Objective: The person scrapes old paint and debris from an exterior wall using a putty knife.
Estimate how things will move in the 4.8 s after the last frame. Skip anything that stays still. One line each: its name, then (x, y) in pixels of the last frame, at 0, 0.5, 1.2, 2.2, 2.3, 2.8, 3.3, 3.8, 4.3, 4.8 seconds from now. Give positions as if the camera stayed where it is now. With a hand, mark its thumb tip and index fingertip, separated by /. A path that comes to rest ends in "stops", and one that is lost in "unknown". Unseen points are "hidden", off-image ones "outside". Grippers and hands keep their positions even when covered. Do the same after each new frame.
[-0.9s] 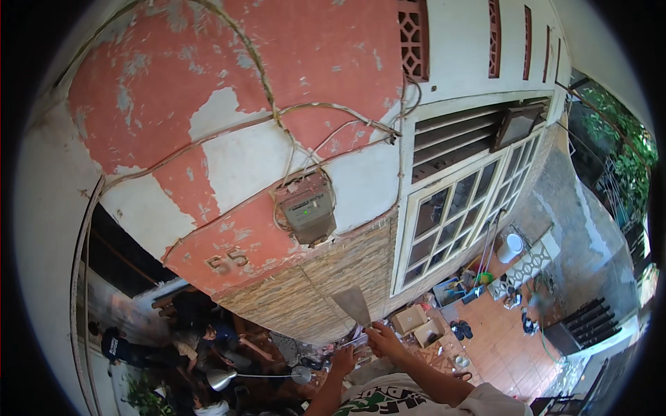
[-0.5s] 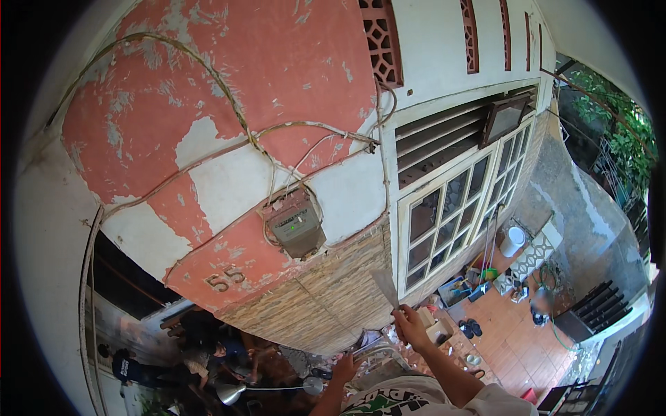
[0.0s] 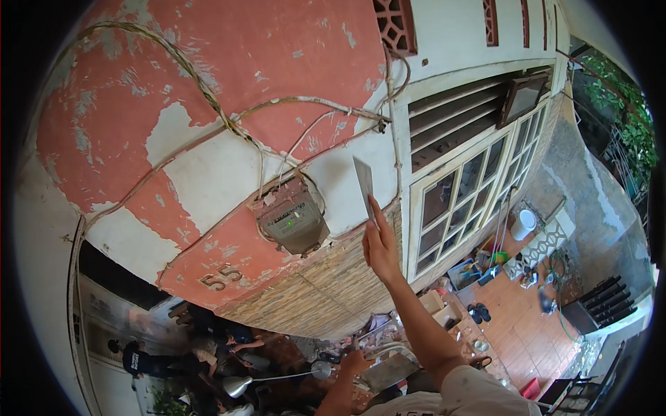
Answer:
metal putty knife: (366, 190) (340, 153) (341, 151) (364, 215) (379, 257) (399, 268) (409, 226) (384, 240) (359, 273) (350, 280)
right hand: (369, 225)/(371, 201) (338, 185)/(345, 161) (339, 182)/(348, 156) (366, 248)/(371, 225) (379, 285)/(385, 265) (400, 298)/(407, 276) (410, 249)/(419, 229) (392, 268)/(386, 248) (379, 292)/(369, 276) (372, 295)/(364, 276)

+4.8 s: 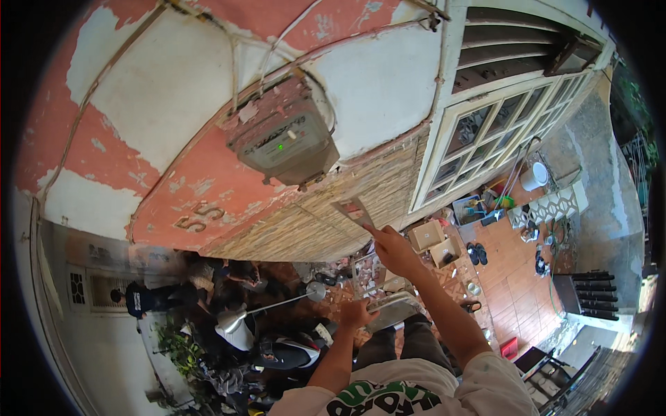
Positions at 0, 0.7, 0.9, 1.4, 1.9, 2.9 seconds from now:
metal putty knife: (358, 215) (347, 202) (381, 176) (426, 152) (440, 137) (423, 145)
right hand: (383, 237)/(376, 213) (371, 235)/(365, 211) (407, 200)/(400, 183) (424, 183)/(430, 157) (446, 168)/(444, 146) (430, 183)/(418, 161)

